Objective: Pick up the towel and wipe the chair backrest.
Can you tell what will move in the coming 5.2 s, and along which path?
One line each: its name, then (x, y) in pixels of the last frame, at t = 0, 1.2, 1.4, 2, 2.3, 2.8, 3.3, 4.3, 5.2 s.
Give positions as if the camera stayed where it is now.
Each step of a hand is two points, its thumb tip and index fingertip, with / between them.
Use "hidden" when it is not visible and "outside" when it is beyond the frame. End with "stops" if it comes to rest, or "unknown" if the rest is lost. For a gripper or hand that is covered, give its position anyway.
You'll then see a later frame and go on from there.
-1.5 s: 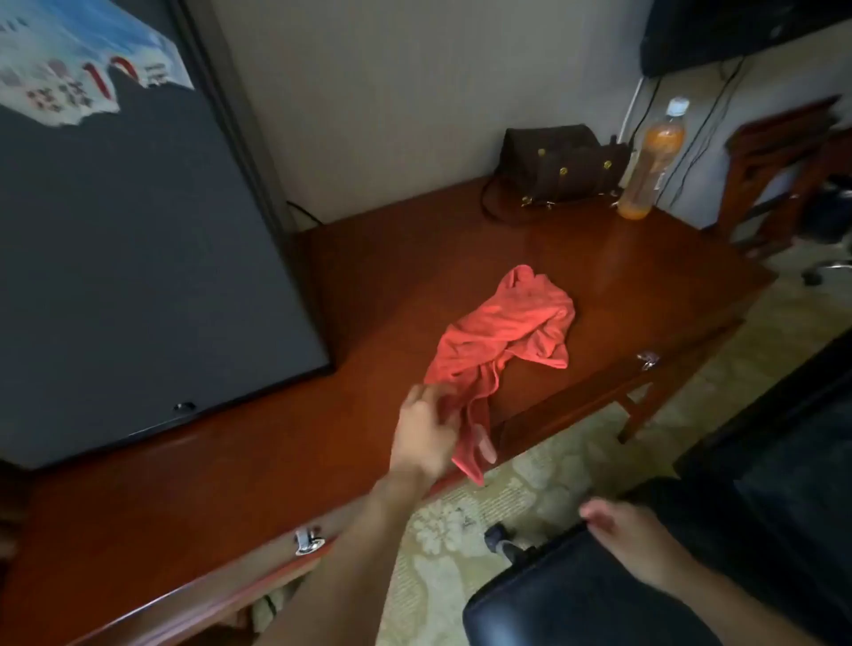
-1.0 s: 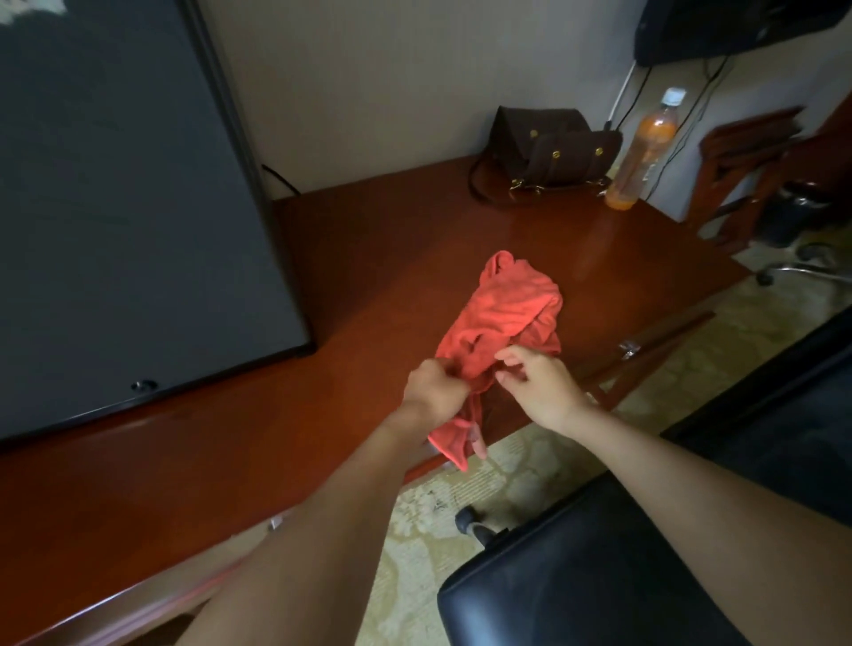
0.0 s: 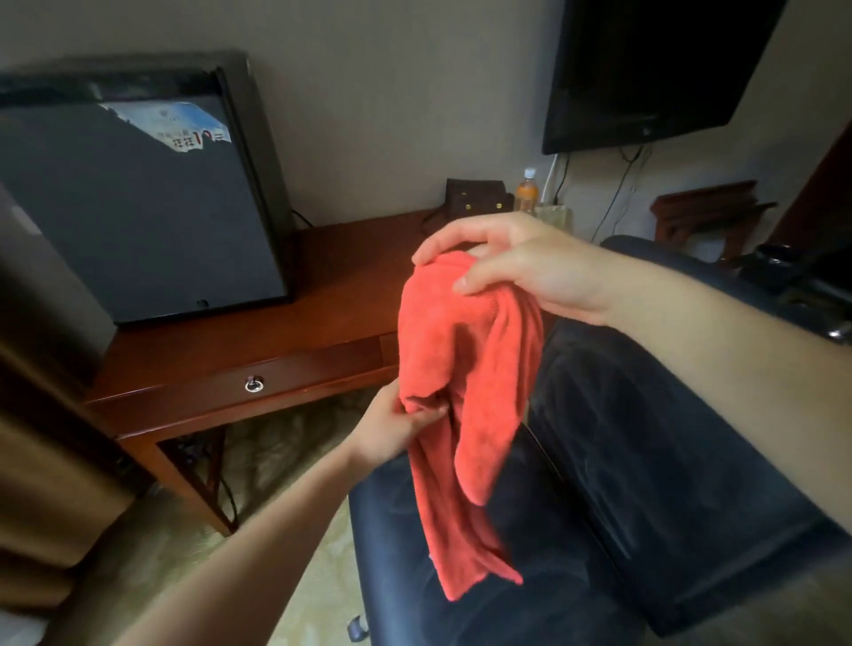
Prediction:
red towel: (466, 386) (631, 487) (668, 472) outside outside outside outside outside outside
left hand: (444, 412)/(441, 390) (587, 405)/(562, 374) (636, 416)/(627, 394) outside outside outside/(833, 584) outside/(834, 443) outside outside
right hand: (451, 299)/(413, 272) (614, 467)/(628, 409) (646, 463)/(649, 407) outside outside outside outside outside outside

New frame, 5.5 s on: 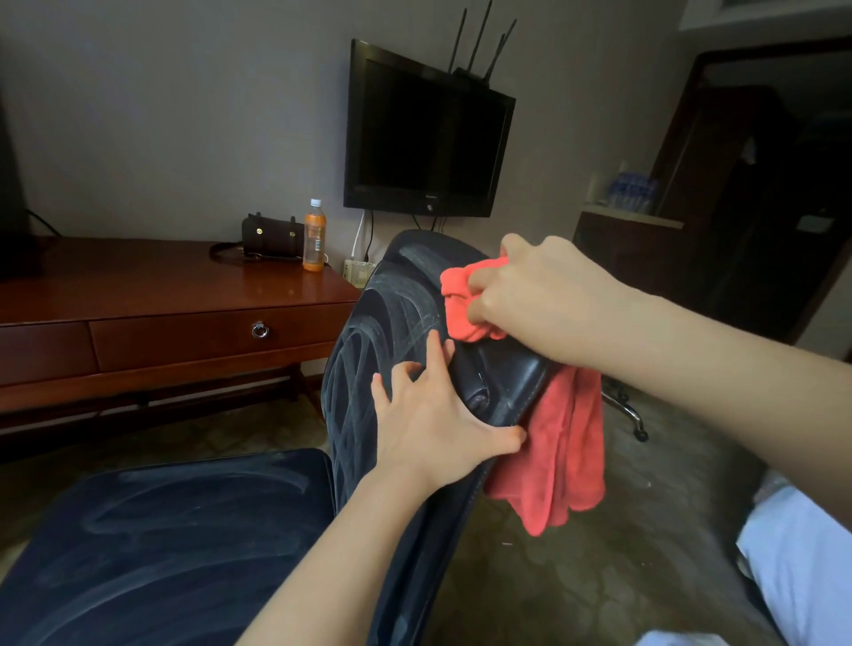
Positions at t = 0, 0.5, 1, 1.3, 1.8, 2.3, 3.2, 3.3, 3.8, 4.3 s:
red towel: (552, 400) (547, 471) (566, 378) (546, 390) (550, 483) (537, 496) (487, 459) (480, 482) (434, 542) (449, 525)
left hand: (530, 432)/(444, 322) (535, 436)/(456, 332) (527, 431)/(455, 333) (525, 434)/(455, 335) (529, 432)/(459, 333) (567, 504)/(478, 369) (511, 394)/(494, 352) (496, 417)/(485, 371) (446, 493)/(452, 437) (482, 416)/(455, 346)
right hand: (498, 292)/(490, 307) (580, 401)/(543, 425) (568, 278)/(504, 244) (565, 330)/(508, 317) (598, 434)/(520, 402) (526, 465)/(497, 384) (512, 270)/(492, 261) (505, 274)/(484, 268) (486, 306)/(475, 296) (482, 289)/(461, 295)

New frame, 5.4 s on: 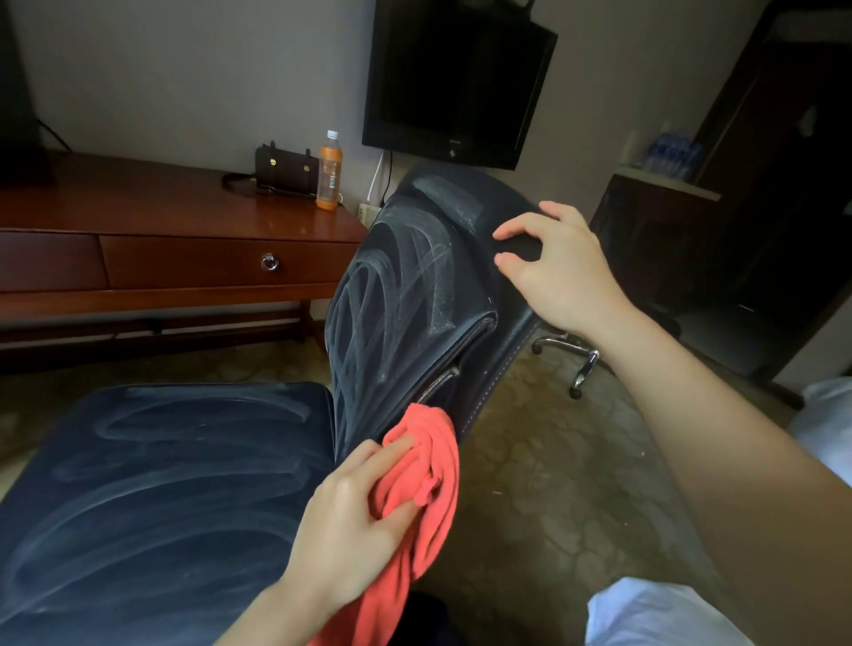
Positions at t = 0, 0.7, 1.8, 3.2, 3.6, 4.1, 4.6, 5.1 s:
red towel: (413, 513) (468, 446) (433, 428) (404, 408) (409, 435) (389, 507) (438, 417) (419, 449)
left hand: (421, 499)/(431, 440) (479, 406)/(476, 334) (513, 305)/(492, 233) (486, 247)/(472, 235) (480, 324)/(497, 281) (442, 420)/(449, 369) (508, 287)/(492, 232) (459, 324)/(457, 318)
right hand: (501, 246)/(492, 225) (505, 244)/(494, 223) (505, 239)/(488, 233) (494, 231)/(489, 232) (498, 227)/(493, 233) (502, 234)/(494, 231) (518, 234)/(496, 229) (508, 231)/(495, 234)

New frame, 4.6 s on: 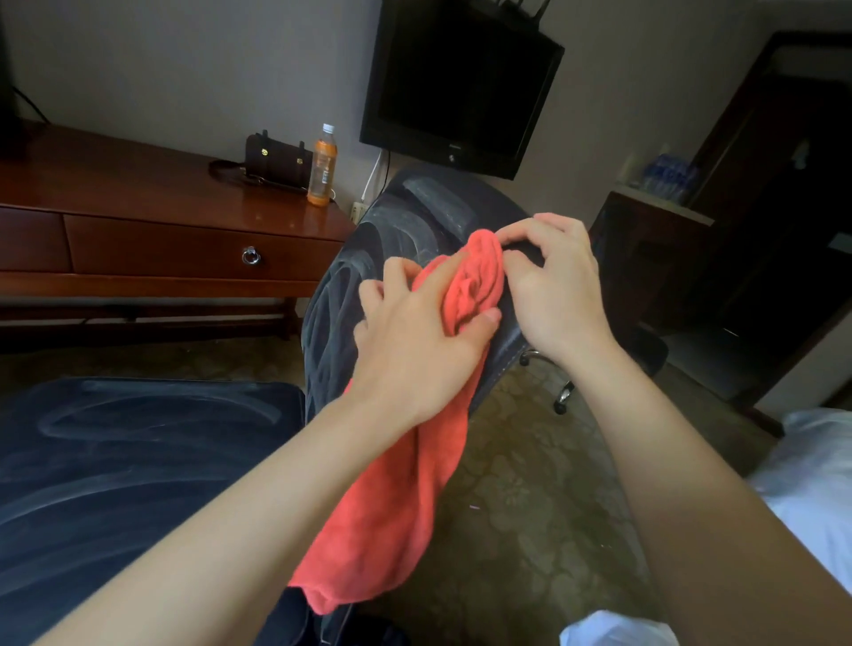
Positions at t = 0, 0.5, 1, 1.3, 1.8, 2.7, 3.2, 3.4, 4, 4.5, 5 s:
red towel: (406, 446) (381, 482) (348, 490) (376, 409) (376, 381) (384, 387) (361, 436) (340, 473) (448, 408) (432, 400) (426, 454)
left hand: (494, 305)/(480, 242) (437, 343)/(436, 334) (437, 344)/(445, 323) (465, 250)/(450, 253) (460, 256)/(443, 273) (468, 216)/(458, 188) (419, 299)/(416, 301) (395, 354)/(391, 354) (521, 231)/(504, 209) (490, 217)/(500, 194) (507, 313)/(516, 276)
right hand: (509, 246)/(485, 239) (498, 243)/(483, 244) (516, 205)/(489, 223) (527, 202)/(489, 231) (503, 208)/(483, 240) (497, 220)/(482, 231) (497, 218)/(485, 233) (498, 217)/(485, 229) (556, 180)/(501, 200) (559, 183)/(522, 197) (534, 195)/(535, 181)

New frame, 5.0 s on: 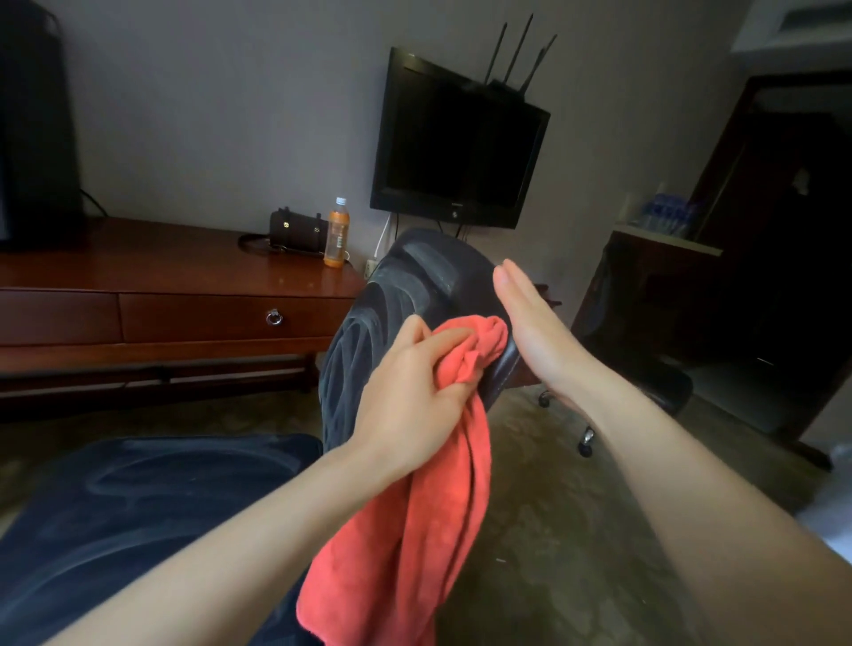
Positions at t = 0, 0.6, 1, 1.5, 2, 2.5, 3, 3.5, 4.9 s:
red towel: (419, 486) (501, 501) (569, 401) (471, 257) (543, 369) (446, 275) (436, 274) (543, 338) (537, 404)
left hand: (481, 362)/(488, 331) (581, 363)/(549, 329) (542, 374)/(490, 242) (513, 404)/(461, 296) (510, 401)/(459, 314) (515, 398)/(460, 291) (512, 399)/(459, 293) (510, 405)/(458, 304) (511, 411)/(459, 308)
right hand: (496, 265)/(504, 250) (568, 354)/(535, 311) (588, 241)/(574, 193) (460, 273)/(452, 258) (481, 305)/(454, 300) (449, 269)/(428, 273) (441, 270)/(421, 267) (485, 275)/(444, 297) (516, 302)/(469, 300)

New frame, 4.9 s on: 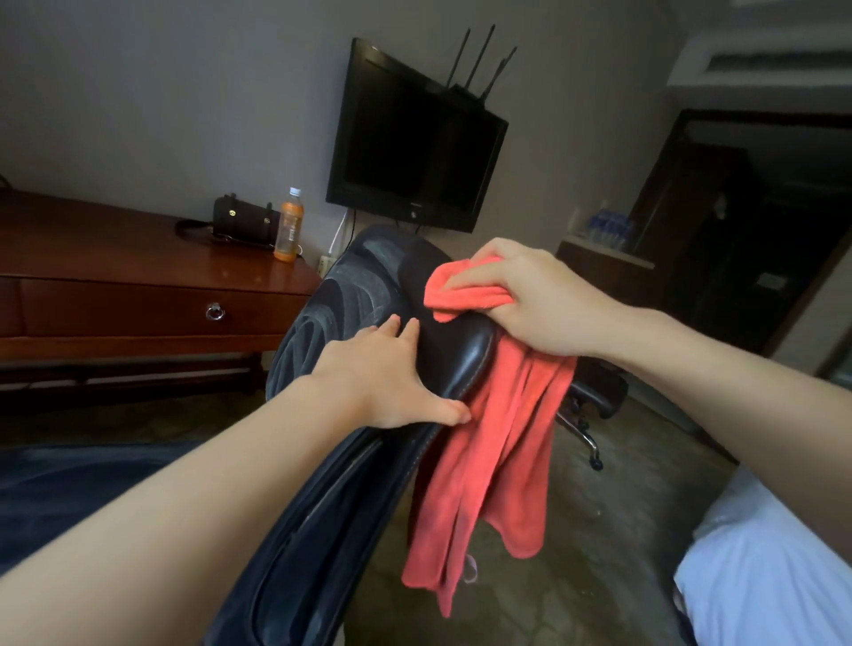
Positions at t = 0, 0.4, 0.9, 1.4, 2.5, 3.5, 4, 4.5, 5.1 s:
red towel: (499, 406) (489, 499) outside (220, 619) (220, 624) (325, 472) (269, 548) (314, 563) (359, 556)
left hand: (473, 413)/(421, 306) (468, 427)/(437, 351) outside/(390, 408) (294, 534)/(246, 440) (295, 533)/(287, 492) (358, 321)/(364, 319) (313, 446)/(317, 425) (356, 473)/(353, 432) (378, 533)/(386, 462)
right hand: (481, 301)/(432, 297) (496, 368)/(440, 342) (409, 466)/(393, 393) (424, 449)/(384, 369) (412, 441)/(405, 369) (408, 424)/(424, 368) (406, 425)/(422, 365) (408, 433)/(416, 356) (419, 424)/(413, 342)

